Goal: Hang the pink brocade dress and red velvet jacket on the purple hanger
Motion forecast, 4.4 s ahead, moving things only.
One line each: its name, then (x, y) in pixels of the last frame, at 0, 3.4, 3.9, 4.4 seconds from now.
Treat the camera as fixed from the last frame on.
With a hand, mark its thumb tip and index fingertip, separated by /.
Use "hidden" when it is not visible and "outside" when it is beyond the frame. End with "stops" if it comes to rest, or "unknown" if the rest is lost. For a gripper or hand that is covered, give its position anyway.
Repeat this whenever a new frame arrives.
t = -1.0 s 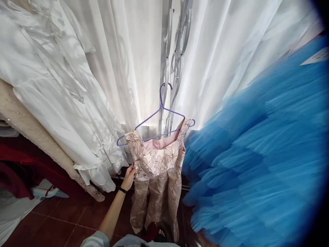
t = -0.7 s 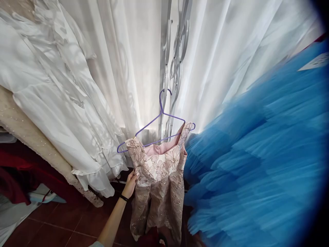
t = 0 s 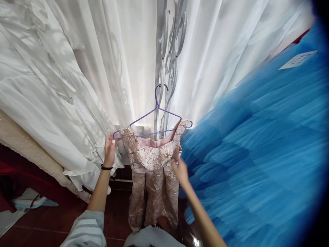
pink brocade dress: (154, 169) (151, 196) (143, 168) (150, 165)
left hand: (116, 140)/(115, 134) (134, 200)/(135, 197) (113, 143)/(110, 140) (128, 129)/(124, 129)

